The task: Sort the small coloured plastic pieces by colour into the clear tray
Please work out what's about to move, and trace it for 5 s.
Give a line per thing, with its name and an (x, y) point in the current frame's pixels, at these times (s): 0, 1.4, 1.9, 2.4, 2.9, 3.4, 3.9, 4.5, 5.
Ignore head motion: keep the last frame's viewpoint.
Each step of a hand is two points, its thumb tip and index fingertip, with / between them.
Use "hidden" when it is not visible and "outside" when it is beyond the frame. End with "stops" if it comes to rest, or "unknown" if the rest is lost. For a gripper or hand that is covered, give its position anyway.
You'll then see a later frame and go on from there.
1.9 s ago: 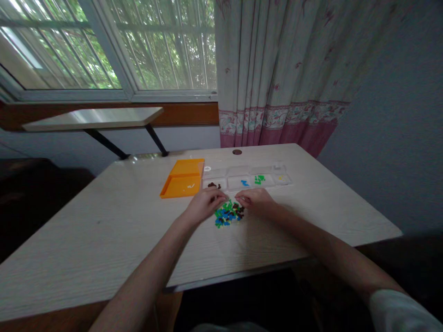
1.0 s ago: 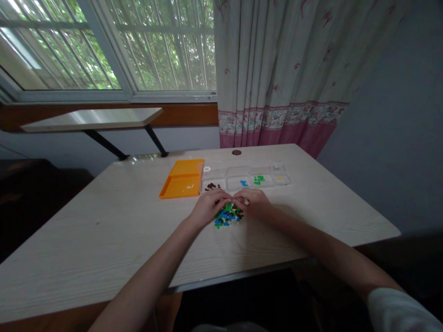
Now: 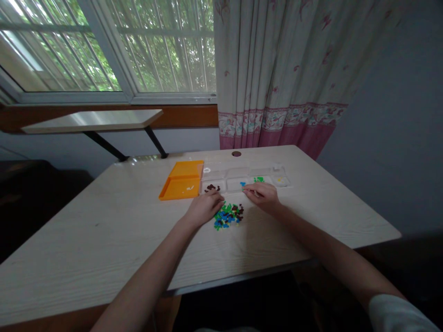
small green plastic piece: hidden (230, 198) (232, 201) (248, 185) (247, 185) (259, 178) (261, 179) hidden hidden
left hand: (223, 203)/(223, 201) (228, 198)/(228, 201) (231, 201)/(231, 203) (216, 208)/(215, 211) (215, 212)/(218, 214) (216, 205)/(218, 209) (214, 205)/(218, 207) (218, 203)/(221, 206) (227, 204)/(228, 205)
right hand: (244, 191)/(242, 191) (235, 201)/(232, 198) (235, 204)/(233, 202) (250, 186)/(248, 185) (249, 187)/(247, 185) (261, 178)/(259, 176) (263, 179)/(261, 178) (239, 201)/(236, 202) (233, 206)/(232, 204)

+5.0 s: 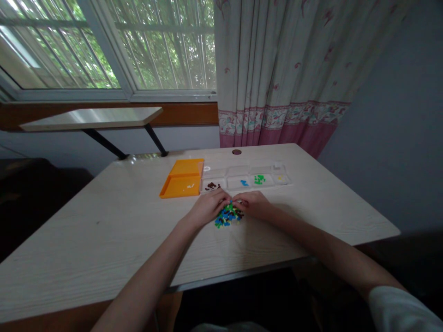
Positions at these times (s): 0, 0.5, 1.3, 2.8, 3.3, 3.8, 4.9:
small blue plastic piece: (231, 201) (239, 193) (249, 179) hidden hidden hidden hidden
small blue plastic piece: hidden hidden (221, 213) (246, 183) (249, 180) (251, 177) hidden
left hand: (228, 202)/(230, 203) (226, 210)/(226, 210) (220, 218)/(225, 216) (223, 208)/(224, 210) (221, 210)/(224, 211) (225, 203)/(225, 208) (228, 201)/(227, 206)
right hand: (234, 203)/(233, 202) (242, 194)/(240, 194) (252, 181)/(250, 179) (248, 186)/(246, 183) (252, 182)/(249, 179) (253, 179)/(251, 176) (234, 203)/(233, 202)

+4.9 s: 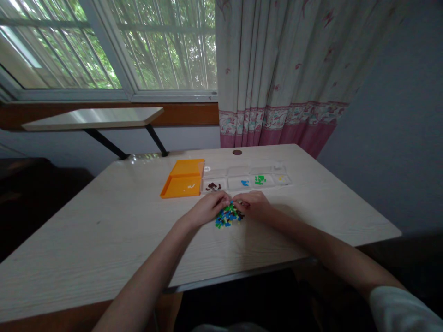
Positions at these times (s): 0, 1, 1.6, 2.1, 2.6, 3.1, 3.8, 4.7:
small blue plastic piece: (232, 201) (246, 183) (248, 179) hidden hidden hidden hidden hidden
small blue plastic piece: hidden hidden hidden (231, 200) (231, 203) (242, 188) (246, 183) (250, 178)
left hand: (229, 201)/(228, 206) (222, 205)/(220, 207) (222, 202)/(222, 205) (229, 204)/(229, 204) (233, 207)/(228, 208) (225, 206)/(223, 208) (225, 211)/(225, 213) (227, 201)/(228, 204)
right hand: (235, 204)/(234, 203) (250, 186)/(248, 184) (249, 179)/(249, 179) (236, 202)/(235, 201) (234, 206)/(232, 204) (244, 191)/(243, 189) (249, 186)/(247, 184) (252, 180)/(251, 177)

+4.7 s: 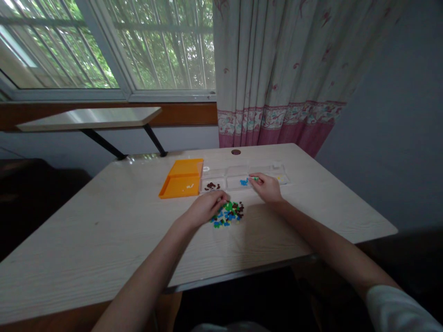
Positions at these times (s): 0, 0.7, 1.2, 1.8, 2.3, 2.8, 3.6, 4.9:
small brown plastic piece: hidden (232, 197) (231, 195) (224, 187) (211, 179) (210, 184) hidden hidden
small brown plastic piece: hidden hidden hidden hidden (233, 208) (233, 207) (233, 197) (222, 183)
left hand: (225, 201)/(226, 204) (229, 201)/(229, 200) (227, 197)/(228, 196) (220, 190)/(220, 189) (209, 183)/(208, 182) (207, 184)/(206, 184) (231, 201)/(232, 197) (219, 189)/(219, 184)
right hand: (250, 179)/(250, 177) (236, 199)/(235, 199) (236, 198)/(235, 197) (237, 207)/(236, 206) (236, 210)/(234, 207) (236, 209)/(233, 207) (237, 200)/(235, 198) (242, 201)/(240, 201)

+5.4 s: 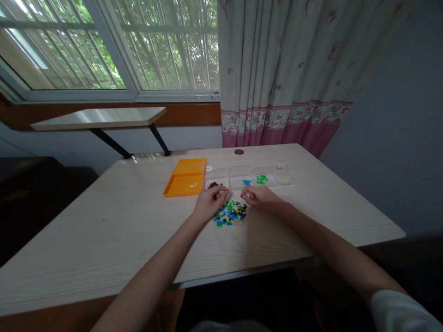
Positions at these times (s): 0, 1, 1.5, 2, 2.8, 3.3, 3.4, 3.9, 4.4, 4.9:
small brown plastic piece: (242, 196) (236, 196) (221, 185) (222, 185) (221, 185) (211, 178) hidden hidden hidden hidden
small brown plastic piece: hidden hidden (245, 207) (243, 203) (243, 201) (243, 199) (243, 199) (239, 199) stops
left hand: (227, 193)/(228, 192) (233, 201)/(233, 199) (222, 190)/(221, 187) (221, 189)/(220, 187) (222, 189)/(220, 187) (215, 184)/(211, 179) (215, 184)/(212, 180) (236, 202)/(238, 204) (237, 202)/(237, 201) (236, 201)/(237, 199)
right hand: (245, 198)/(242, 195) (240, 199)/(238, 195) (250, 206)/(245, 206) (246, 202)/(244, 203) (245, 201)/(245, 200) (246, 200)/(244, 199) (246, 200)/(244, 198) (243, 201)/(240, 199) stops

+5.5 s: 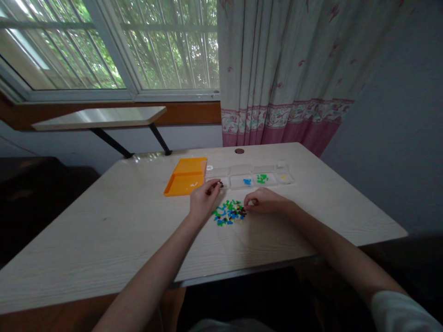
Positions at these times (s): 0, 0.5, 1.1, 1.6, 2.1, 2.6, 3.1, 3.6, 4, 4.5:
small brown plastic piece: (245, 207) (244, 206) (240, 198) (238, 195) (238, 194) (236, 193) (223, 183) (223, 183) (223, 183) (212, 179)
left hand: (220, 186)/(219, 182) (220, 185)/(219, 182) (220, 187)/(221, 184) (235, 199)/(235, 197) (235, 199)/(235, 195) (233, 198)/(234, 195) (221, 187)/(221, 184) (222, 187)/(221, 184) (222, 187)/(221, 184) (212, 181)/(210, 181)
right hand: (247, 208)/(246, 209) (248, 206)/(245, 208) (242, 199)/(242, 199) (238, 197)/(238, 196) (238, 196)/(238, 195) (239, 197)/(237, 196) (247, 211)/(246, 211) (247, 211)/(245, 211) (251, 207)/(245, 209) (250, 207)/(247, 207)

